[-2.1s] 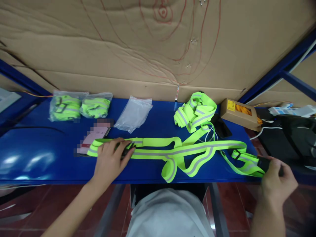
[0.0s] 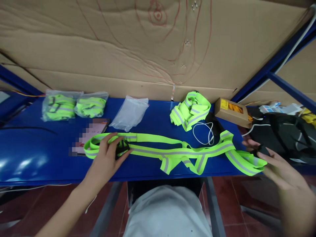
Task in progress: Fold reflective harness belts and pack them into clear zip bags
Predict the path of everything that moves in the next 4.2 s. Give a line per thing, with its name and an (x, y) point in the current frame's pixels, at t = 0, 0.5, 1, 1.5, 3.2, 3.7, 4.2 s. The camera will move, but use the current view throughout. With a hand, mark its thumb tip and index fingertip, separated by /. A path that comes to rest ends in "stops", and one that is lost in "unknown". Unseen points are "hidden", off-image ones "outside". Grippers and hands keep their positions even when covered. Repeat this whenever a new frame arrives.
neon green reflective harness belt: (175, 154) (177, 155) (176, 155) (181, 156) (170, 148) (165, 151) (165, 152)
left hand: (129, 149)/(125, 136) (129, 150)/(121, 135) (112, 151)/(111, 145) (153, 166)/(175, 166) (122, 143)/(117, 134) (87, 145)/(77, 141) (57, 116)/(32, 119)
right hand: (253, 151)/(248, 143) (279, 157)/(290, 148) (278, 160)/(288, 147) (215, 170)/(205, 154) (252, 149)/(244, 147) unknown

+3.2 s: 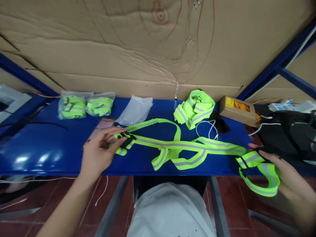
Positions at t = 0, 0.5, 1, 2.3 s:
left hand: (127, 139)/(122, 130) (96, 140)/(87, 136) (70, 113)/(50, 115) (98, 118)/(72, 92)

